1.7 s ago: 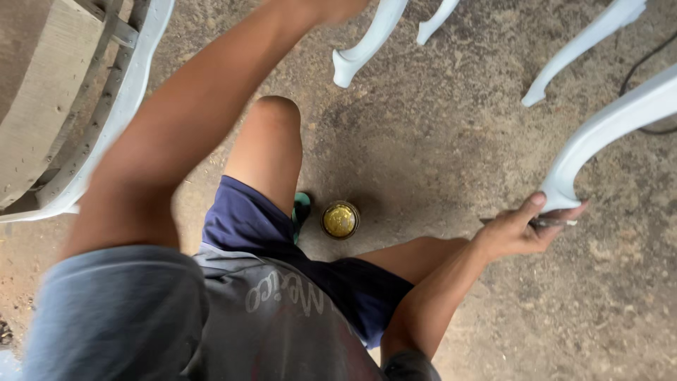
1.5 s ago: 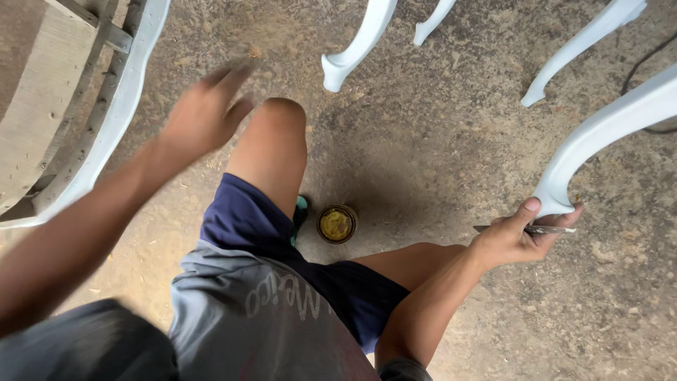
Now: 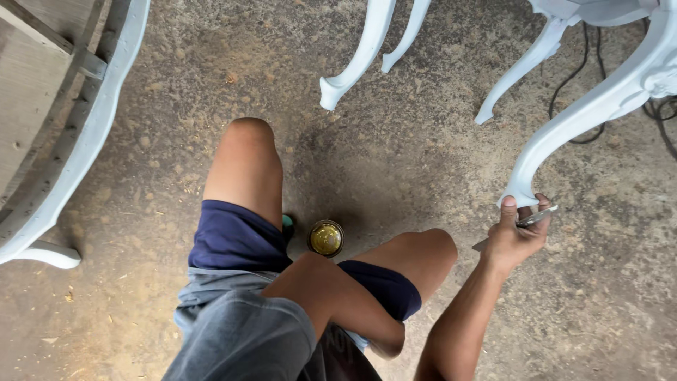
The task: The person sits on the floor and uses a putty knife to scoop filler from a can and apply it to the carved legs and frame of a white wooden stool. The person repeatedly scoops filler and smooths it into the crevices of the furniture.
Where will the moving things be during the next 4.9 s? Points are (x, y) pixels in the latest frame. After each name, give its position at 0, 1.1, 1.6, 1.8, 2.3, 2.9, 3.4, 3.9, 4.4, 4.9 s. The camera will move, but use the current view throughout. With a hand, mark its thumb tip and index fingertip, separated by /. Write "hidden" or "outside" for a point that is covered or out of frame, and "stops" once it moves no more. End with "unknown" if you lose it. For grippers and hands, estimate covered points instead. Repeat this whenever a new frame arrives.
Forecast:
white carved wooden stool frame: (592, 95) (606, 76) outside outside outside outside outside outside (461, 94) (432, 56)
putty knife: (524, 222) (522, 217) (509, 221) (498, 221) (470, 219) (480, 201) (485, 202) (453, 222) (426, 155) (410, 129)
left hand: (367, 351)/(366, 347) (387, 340)/(389, 336) (437, 185)/(459, 182) (457, 22)/outside outside outside outside (391, 5)/outside (385, 95)/(390, 48) outside
right hand: (509, 195)/(535, 192) (507, 194)/(531, 190) (493, 200)/(518, 196) (483, 201)/(507, 197) (463, 197)/(469, 202) (482, 174)/(492, 182) (498, 177)/(522, 193) (477, 208)/(488, 207) (422, 133)/(445, 131) (410, 101)/(410, 107)

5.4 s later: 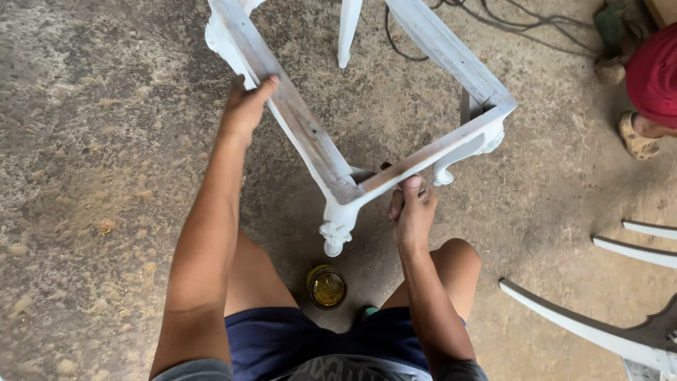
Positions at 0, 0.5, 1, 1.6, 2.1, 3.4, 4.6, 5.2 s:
white carved wooden stool frame: (354, 101) (372, 109) (395, 114) (351, 140) (327, 149) (307, 146) hidden (291, 182)
putty knife: (420, 193) (451, 196) (475, 209) (479, 193) (454, 178) (452, 185) (378, 220) (411, 234)
round gold can lid: (329, 289) (329, 289) (329, 289) (329, 289) (329, 289) (329, 289) (329, 289) (344, 288)
left hand: (276, 76)/(236, 75) (329, 124)/(319, 118) (335, 123)/(322, 110) (311, 207)/(293, 196) (284, 223)/(274, 216) (180, 123)/(157, 116) unknown
right hand: (415, 179)/(394, 177) (443, 176)/(434, 177) (465, 193)/(454, 187) (462, 197)/(450, 185) (436, 181)/(425, 178) (427, 186)/(419, 175) (375, 239)/(382, 225) (413, 240)/(404, 229)

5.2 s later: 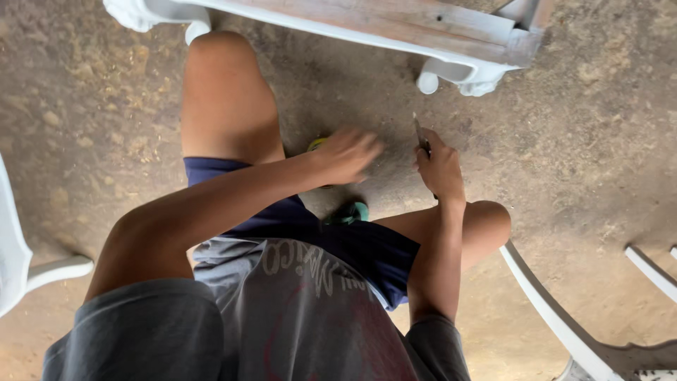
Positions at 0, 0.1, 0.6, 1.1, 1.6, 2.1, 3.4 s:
putty knife: (423, 143) (423, 138) (413, 135) (392, 131) (359, 111) (363, 114) (378, 126)
yellow can of filler: (319, 147) (327, 163) (353, 119) (364, 88) (353, 97) stops
round gold can lid: (329, 166) (330, 167) (355, 121) (362, 85) (353, 61) (354, 60) (327, 64)
left hand: (360, 182)/(379, 149) (324, 187)/(348, 155) (332, 136)/(367, 101) (352, 111)/(373, 50) (353, 86)/(345, 23) (350, 81)/(347, 31) (330, 76)/(346, 50)
right hand: (421, 150)/(419, 133) (421, 147)/(421, 129) (413, 144)/(416, 121) (392, 140)/(395, 122) (361, 127)/(357, 107) (367, 121)/(369, 107) (382, 135)/(388, 127)

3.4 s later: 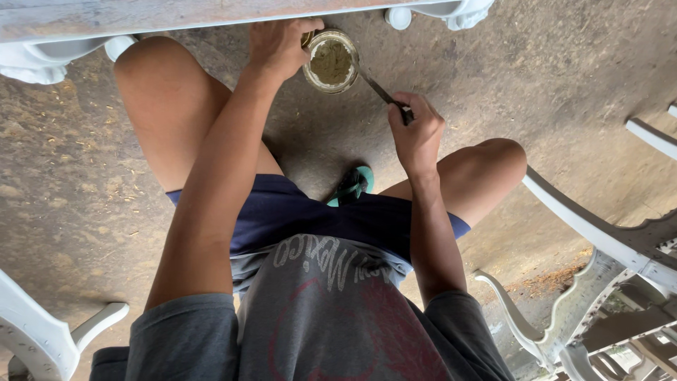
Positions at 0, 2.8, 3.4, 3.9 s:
putty knife: (387, 97) (405, 94) (497, 109) (545, 106)
round gold can lid: (305, 38) (316, 40) (341, 75) (329, 72)
left hand: (313, 51)/(322, 17) (332, 46)/(338, 16) (350, 111)/(376, 81) (340, 55)/(340, 20)
right hand: (394, 106)/(398, 96) (427, 98)/(423, 92) (519, 128)/(518, 120) (548, 140)/(554, 125)

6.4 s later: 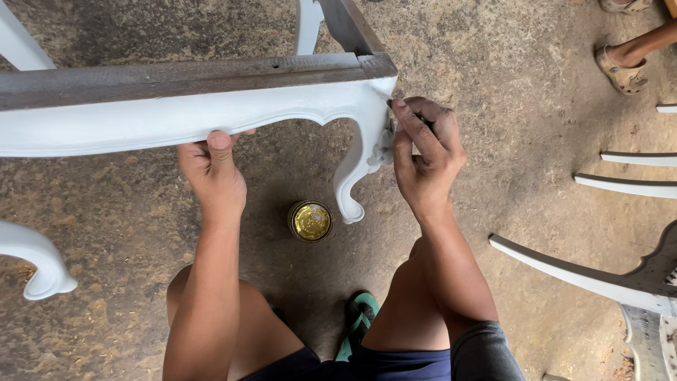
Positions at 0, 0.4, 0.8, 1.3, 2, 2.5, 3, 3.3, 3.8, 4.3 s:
putty knife: (389, 102) (392, 106) (390, 104) (399, 108) (402, 110) (403, 109) (402, 109) (395, 110) (409, 115) (404, 114)
left hand: (219, 138)/(227, 121) (221, 141)/(221, 122) (222, 141)/(225, 124) (217, 141)/(218, 124) stops
right hand: (407, 127)/(396, 103) (406, 131)/(397, 106) (403, 129)/(392, 105) (396, 122)/(391, 104) (400, 127)/(388, 102) (403, 126)/(389, 98) (403, 125)/(388, 98) (390, 126)/(378, 100) (397, 124)/(384, 98) (398, 124)/(380, 96)

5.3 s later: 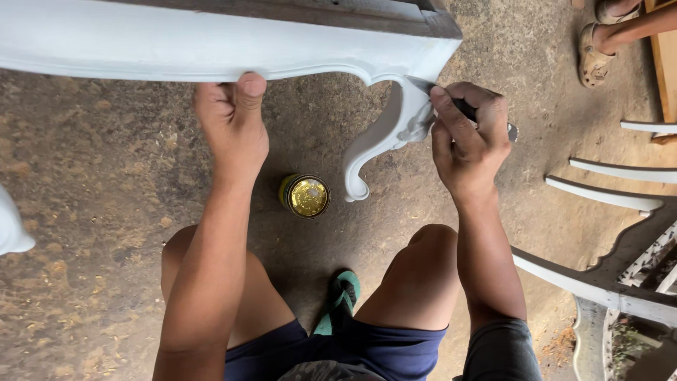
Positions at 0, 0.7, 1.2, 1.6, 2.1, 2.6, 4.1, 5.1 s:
white carved wooden stool frame: (243, 44) (256, 51) (258, 53) (256, 52) (261, 51) (260, 50) (264, 45) (241, 102)
putty knife: (461, 107) (468, 108) (468, 103) (472, 113) (471, 114) (471, 113) (481, 104) (455, 158)
left hand: (250, 87)/(249, 75) (260, 82)/(258, 66) (260, 80)/(258, 62) (260, 80)/(260, 59) (259, 78)/(260, 60) (259, 78)/(259, 59) (256, 72)/(254, 63) (139, 152)/(132, 123)
right hand: (445, 112)/(435, 93) (458, 112)/(441, 89) (449, 97)/(432, 86) (469, 109)/(449, 90) (460, 115)/(438, 92) (465, 108)/(439, 91) (473, 107)/(446, 88) (414, 151)/(434, 128)

